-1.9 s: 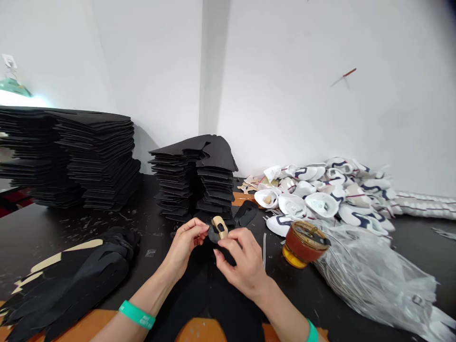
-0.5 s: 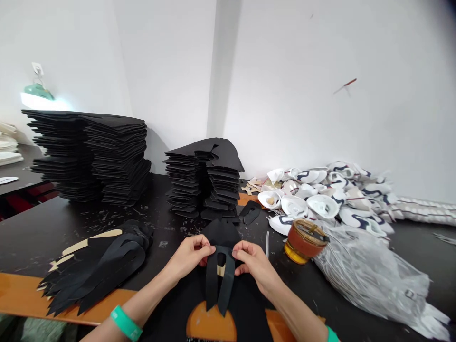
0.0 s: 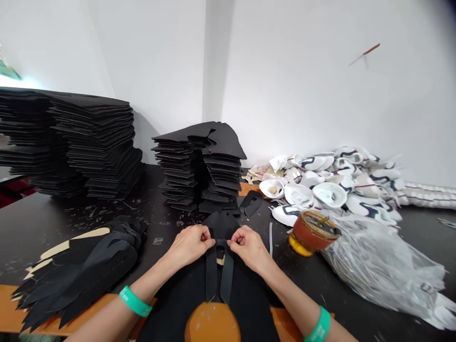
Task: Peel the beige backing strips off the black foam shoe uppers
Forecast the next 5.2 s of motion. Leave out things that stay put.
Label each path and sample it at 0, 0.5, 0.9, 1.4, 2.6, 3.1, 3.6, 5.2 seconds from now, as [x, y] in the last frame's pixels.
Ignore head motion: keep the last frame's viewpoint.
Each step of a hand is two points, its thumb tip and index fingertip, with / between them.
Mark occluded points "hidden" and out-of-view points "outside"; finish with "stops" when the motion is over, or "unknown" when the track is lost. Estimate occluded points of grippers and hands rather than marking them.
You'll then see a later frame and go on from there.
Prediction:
black U-shaped adhesive strip: [220, 263] [220, 262] [220, 261] [221, 262] [203, 269] [205, 272] [208, 276] [214, 277]
beige backing paper: [220, 260] [221, 259] [221, 258] [221, 259] [211, 243] [214, 294] [223, 316] [282, 297]
left hand: [213, 239]/[208, 244] [214, 238]/[208, 243] [214, 238]/[208, 243] [211, 240]/[208, 242] [208, 250]/[212, 249] [207, 255]/[213, 252] [213, 258]/[213, 258] [218, 304]/[215, 264]
right hand: [230, 242]/[233, 246] [231, 242]/[233, 245] [231, 241]/[233, 246] [231, 242]/[237, 245] [221, 264]/[209, 251] [228, 285]/[223, 295] [230, 296]/[229, 311] [304, 314]/[319, 333]

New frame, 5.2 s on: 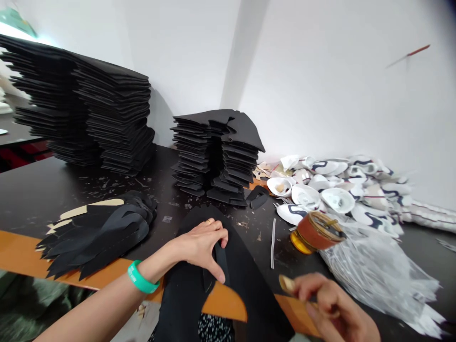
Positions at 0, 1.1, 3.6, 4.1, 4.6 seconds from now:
black foam shoe upper: [210, 271] [210, 271] [210, 266] outside hidden
black U-shaped adhesive strip: [219, 258] hidden [211, 251] outside hidden
beige backing paper: [287, 284] [210, 263] [248, 280] [247, 216] [246, 157]
left hand: [222, 282]/[221, 247] [208, 201]/[217, 230] [192, 265]/[186, 236] outside unknown
right hand: [308, 300]/[321, 318] [216, 253]/[203, 254] [262, 282]/[240, 260] unknown

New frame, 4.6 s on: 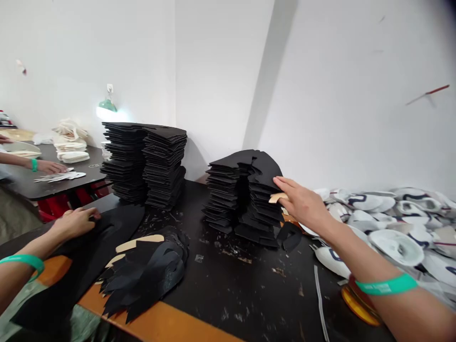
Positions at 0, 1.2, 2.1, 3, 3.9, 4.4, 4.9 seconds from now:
beige backing paper: [277, 198] outside [288, 298] [283, 280] [276, 283] [279, 300] [278, 301]
black foam shoe upper: [253, 161] [256, 297] [251, 310] stops
black U-shaped adhesive strip: hidden [201, 297] [250, 272] [257, 264] [256, 271] stops
right hand: [285, 194]/[274, 180] outside [264, 264]/[260, 267] [264, 267]/[264, 274] [262, 274]/[261, 277] [262, 276]/[260, 279] [263, 281]/[260, 281]

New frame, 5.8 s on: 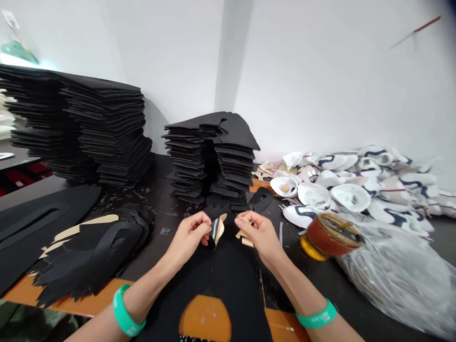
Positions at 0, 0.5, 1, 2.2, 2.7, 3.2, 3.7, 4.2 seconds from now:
beige backing paper: [245, 239] [245, 246] [237, 244] [223, 252] [247, 250] [245, 262] [234, 253] [235, 251]
black U-shaped adhesive strip: [215, 232] [223, 234] [223, 242] [216, 225] [227, 239] [219, 255] [214, 256] [216, 251]
beige backing paper: [221, 227] [239, 251] [230, 237] [228, 216] [226, 234] [219, 257] [214, 256] [216, 252]
left hand: [213, 226]/[212, 232] [216, 234]/[216, 236] [225, 234]/[220, 237] [207, 218]/[206, 216] [213, 225]/[213, 226] [212, 229]/[206, 235] [210, 233]/[204, 237] [210, 228]/[205, 233]
right hand: [235, 220]/[240, 228] [233, 224]/[238, 229] [235, 243]/[241, 245] [230, 242]/[222, 245] [237, 224]/[243, 231] [229, 230]/[240, 245] [224, 236]/[236, 246] [226, 232]/[232, 242]

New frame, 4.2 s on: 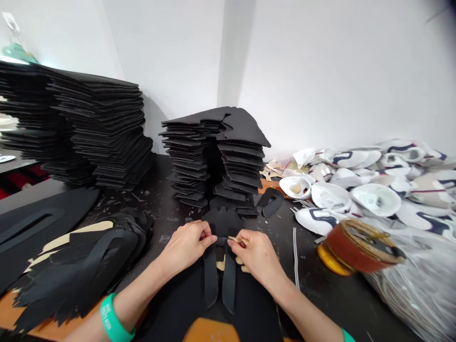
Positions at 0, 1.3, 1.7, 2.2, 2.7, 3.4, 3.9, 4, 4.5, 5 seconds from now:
beige backing paper: [242, 263] [228, 258] [249, 282] [219, 263] [230, 310] [226, 320] [228, 339] [229, 341] outside [269, 263]
black foam shoe upper: [219, 280] [219, 280] [217, 285] [208, 291] stops
black U-shaped adhesive strip: [220, 263] [217, 267] [215, 270] [209, 267] [214, 271] [212, 274] [213, 276] [211, 279] [211, 279] [215, 270]
beige backing paper: [221, 264] [218, 264] [215, 270] [218, 230] [232, 299] [229, 309] [230, 318] [230, 319] outside [203, 247]
left hand: [214, 236]/[208, 242] [215, 236]/[204, 231] [193, 246]/[196, 242] [217, 242]/[219, 245] [219, 244]/[223, 244] [227, 270]/[227, 261] [229, 280]/[226, 262] [230, 287]/[227, 262] [228, 294]/[227, 261] [211, 256]/[209, 255]
right hand: [232, 241]/[239, 252] [238, 250]/[221, 239] [258, 276]/[237, 275] [232, 257]/[218, 252] [242, 291]/[235, 300] [235, 303]/[233, 310] [235, 319]/[235, 325] [235, 321]/[237, 328] outside [256, 257]/[265, 263]

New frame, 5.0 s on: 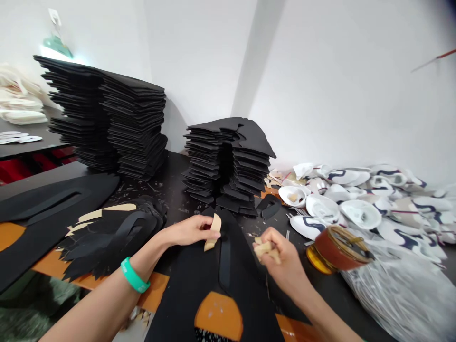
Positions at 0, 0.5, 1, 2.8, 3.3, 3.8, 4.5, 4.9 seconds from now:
beige backing paper: [266, 251] [218, 257] [223, 304] [254, 279] [261, 218] [268, 162] [309, 283] [265, 264]
black foam shoe upper: [215, 266] [215, 266] [215, 266] [215, 267] outside [14, 217] outside outside
black U-shaped adhesive strip: [222, 252] [222, 262] [217, 252] [220, 251] outside outside [1, 212] [1, 212]
beige backing paper: [213, 233] [216, 238] [217, 279] hidden hidden hidden hidden hidden
black foam shoe upper: [238, 129] [238, 129] [238, 129] [238, 129] [238, 129] [236, 128] [238, 176] [227, 217]
left hand: [220, 240]/[217, 240] [213, 205]/[218, 233] [218, 243]/[217, 235] [210, 259]/[199, 229] outside/[19, 165] [45, 182]/[56, 169] [139, 227]/[135, 220] [141, 216]/[130, 217]
right hand: [256, 246]/[263, 251] [221, 249]/[214, 250] [222, 284]/[220, 292] [256, 280]/[251, 277] unknown

